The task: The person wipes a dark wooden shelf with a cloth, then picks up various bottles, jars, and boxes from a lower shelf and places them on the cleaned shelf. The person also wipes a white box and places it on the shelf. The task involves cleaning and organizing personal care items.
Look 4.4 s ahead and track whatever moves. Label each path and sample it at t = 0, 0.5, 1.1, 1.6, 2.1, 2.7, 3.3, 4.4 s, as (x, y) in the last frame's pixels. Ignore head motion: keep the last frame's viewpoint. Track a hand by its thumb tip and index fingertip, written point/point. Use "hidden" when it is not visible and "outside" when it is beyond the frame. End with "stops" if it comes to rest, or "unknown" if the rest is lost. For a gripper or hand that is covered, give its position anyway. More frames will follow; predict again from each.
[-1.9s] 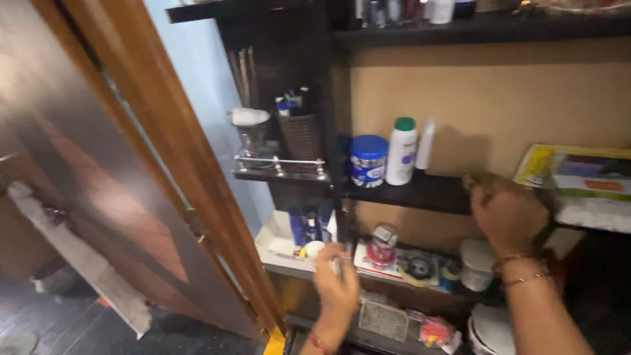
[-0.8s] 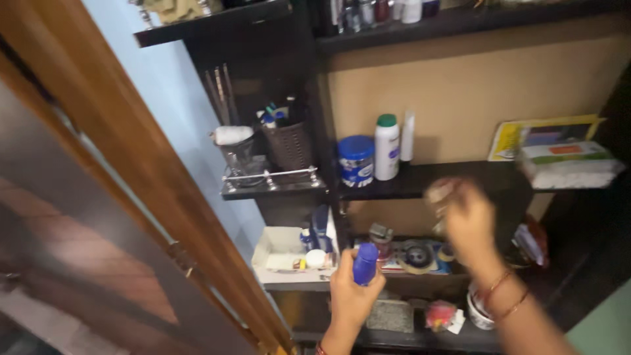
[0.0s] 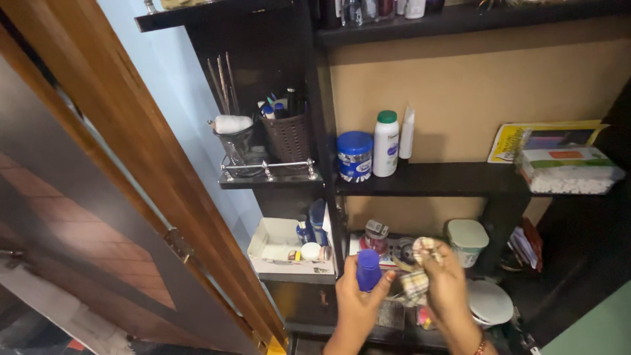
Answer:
checkered cleaning cloth: (416, 276) (382, 275) (404, 293) (443, 170) (439, 166) (449, 167) (328, 263) (413, 306)
blue Nivea lotion bottle: (369, 270) (423, 310) (377, 261) (432, 137) (425, 135) stops
dark blue perfume bottle with silver cap: (304, 231) (304, 231) (304, 231) (304, 231) (304, 231) (268, 226) hidden (396, 269)
left hand: (391, 273)/(373, 264) (425, 309)/(416, 290) (355, 261)/(367, 243) (308, 266)/(296, 259) (287, 231)/(280, 225) (250, 227)/(251, 220) (325, 263)/(343, 256) (413, 284)/(390, 252)
right hand: (420, 250)/(415, 245) (415, 283)/(400, 283) (385, 294)/(384, 269) (423, 160)/(435, 151) (436, 145)/(454, 141) (466, 147)/(472, 147) (348, 288)/(337, 265) (408, 279)/(400, 290)

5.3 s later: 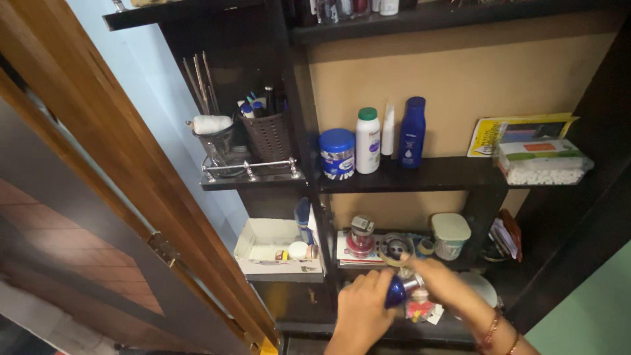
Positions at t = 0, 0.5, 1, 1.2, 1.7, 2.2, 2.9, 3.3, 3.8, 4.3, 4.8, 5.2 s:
checkered cleaning cloth: (416, 284) (402, 268) (442, 210) (462, 155) (466, 145) (472, 145) (445, 192) (374, 253) (392, 262) (399, 258) (420, 254) (411, 260)
dark blue perfume bottle with silver cap: (399, 289) (379, 275) (429, 193) (451, 140) (451, 134) (442, 139) stops
tall blue spray can: (304, 220) (304, 220) (304, 220) (304, 220) (304, 220) (297, 217) (324, 268) (352, 287) (361, 292) (386, 282) (383, 320) (386, 309)
left hand: (393, 310)/(391, 274) (394, 302)/(384, 265) (351, 263)/(352, 235) (330, 267)/(327, 251) (265, 263)/(257, 254) (308, 230)/(292, 218) (335, 279)/(311, 254) (361, 300)/(355, 273) (376, 299)/(369, 274) (394, 292)/(375, 276) (387, 333)/(403, 312) (401, 319)/(405, 297)
right hand: (410, 260)/(407, 278) (387, 283)/(387, 252) (408, 213)/(430, 197) (432, 153)/(462, 129) (446, 154)/(457, 144) (470, 139)/(486, 134) (442, 188)/(451, 178) (371, 256)/(363, 243) (385, 259)/(384, 273) (378, 261)/(391, 250) (428, 260)/(424, 246) (391, 262)/(393, 260)

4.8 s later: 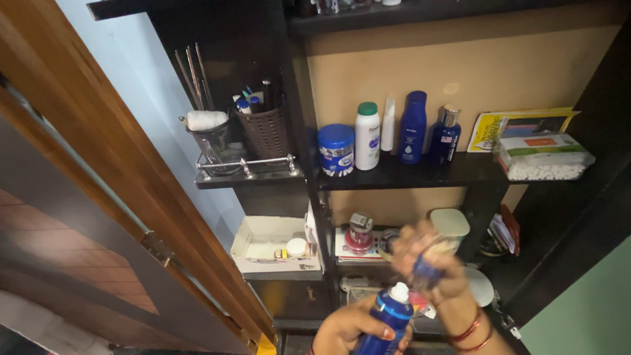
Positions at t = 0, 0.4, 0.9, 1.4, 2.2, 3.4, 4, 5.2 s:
checkered cleaning cloth: (424, 254) (415, 260) (405, 255) (404, 286) (486, 163) (457, 174) (457, 172) (446, 187)
tall blue spray can: (386, 321) (389, 310) (387, 281) (383, 271) (483, 129) (469, 118) stops
small yellow-lidded jar: (281, 253) (281, 253) (281, 253) (281, 253) (281, 253) (280, 250) (261, 256) (394, 184)
left hand: (391, 334)/(405, 312) (405, 320)/(407, 296) (403, 292)/(371, 258) (403, 284)/(375, 249) (358, 283)/(352, 259) (284, 255)/(278, 248) (263, 264)/(261, 244) (401, 197)/(386, 177)
right hand: (433, 261)/(429, 246) (394, 263)/(396, 261) (403, 261)/(398, 244) (407, 288)/(399, 279) (453, 160)/(498, 143) (454, 181)/(464, 174) (457, 180)/(460, 180) (450, 200)/(448, 186)

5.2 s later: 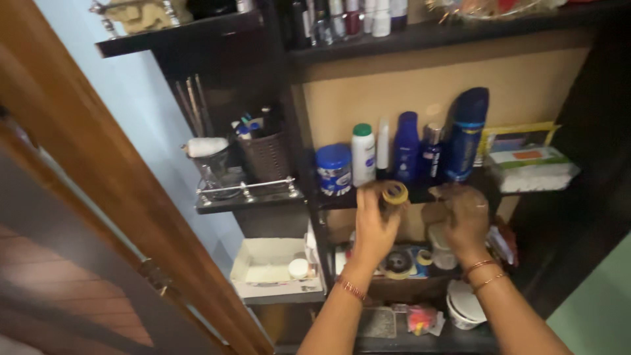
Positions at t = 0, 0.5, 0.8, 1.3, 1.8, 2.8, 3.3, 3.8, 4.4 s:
checkered cleaning cloth: (444, 194) (438, 188) (440, 184) (438, 186) (439, 180) (407, 243) (363, 272) (407, 257) (418, 329)
small yellow-lidded jar: (394, 194) (399, 173) (387, 171) stops
white cream jar: (299, 268) (299, 268) (299, 268) (299, 268) (298, 258) (340, 285) (369, 288) (398, 291) (404, 301)
left hand: (402, 206)/(385, 187) (395, 184)/(384, 163) (399, 178)/(383, 170) (283, 248)/(271, 246) (305, 268)/(296, 250) (358, 294)/(329, 269) (382, 297)/(372, 282) (418, 302)/(386, 270) (425, 314)/(396, 278)
right hand: (448, 207)/(445, 193) (437, 205)/(440, 189) (437, 197)/(433, 187) (439, 201)/(435, 193) (440, 195)/(440, 187) (420, 243)/(412, 230) (377, 286)/(370, 265) (419, 264)/(410, 252) (417, 277)/(399, 285)

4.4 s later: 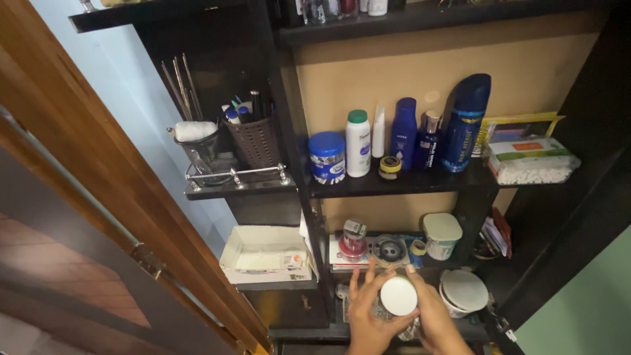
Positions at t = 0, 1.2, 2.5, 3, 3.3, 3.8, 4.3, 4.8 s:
checkered cleaning cloth: (410, 325) hidden hidden (384, 248) (362, 266) (401, 261) (547, 158) hidden
white cream jar: (398, 297) (422, 174) (414, 170) stops
flat round cosmetic tin: (293, 260) (293, 260) (294, 256) (342, 269) (354, 270) (380, 271) (552, 140) hidden
left hand: (418, 312)/(391, 274) (435, 183)/(413, 158) (293, 259)/(290, 249) (331, 271)/(332, 254) (352, 276)/(366, 263) (362, 269)/(373, 264) (332, 269)/(331, 259) (273, 278)/(270, 269)
right hand: (413, 273)/(394, 281) (441, 204)/(450, 180) (437, 201)/(447, 180) (386, 242)/(398, 231) (361, 268)/(361, 258) (397, 290)/(391, 260) (530, 159)/(548, 145) (457, 187)/(467, 185)

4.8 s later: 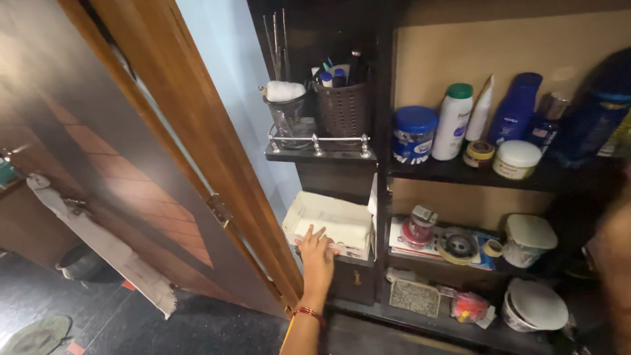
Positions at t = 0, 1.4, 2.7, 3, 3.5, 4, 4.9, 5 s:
checkered cleaning cloth: hidden (410, 251) (419, 266) (429, 301) hidden hidden hidden hidden
flat white printed box with hair clips: (373, 207) (369, 204) (329, 212) (380, 272) (415, 281) (488, 277) (462, 277) (459, 284)
pale yellow flat pad: (330, 232) (330, 232) (330, 232) (330, 232) (330, 232) (320, 229) (425, 267) (431, 277)
left hand: (333, 249)/(331, 240) (377, 233)/(364, 218) (340, 226)/(341, 226) (362, 267)/(368, 250) (329, 249)/(318, 230) (373, 233)/(367, 227) (408, 274)/(410, 270) (410, 278)/(413, 275)
right hand: (575, 189)/(591, 188) (405, 263)/(409, 238) (414, 265)/(415, 254) (424, 245)/(395, 263) (420, 287)/(411, 260) (491, 280)/(486, 279) (467, 288)/(461, 276) (459, 291)/(453, 280)

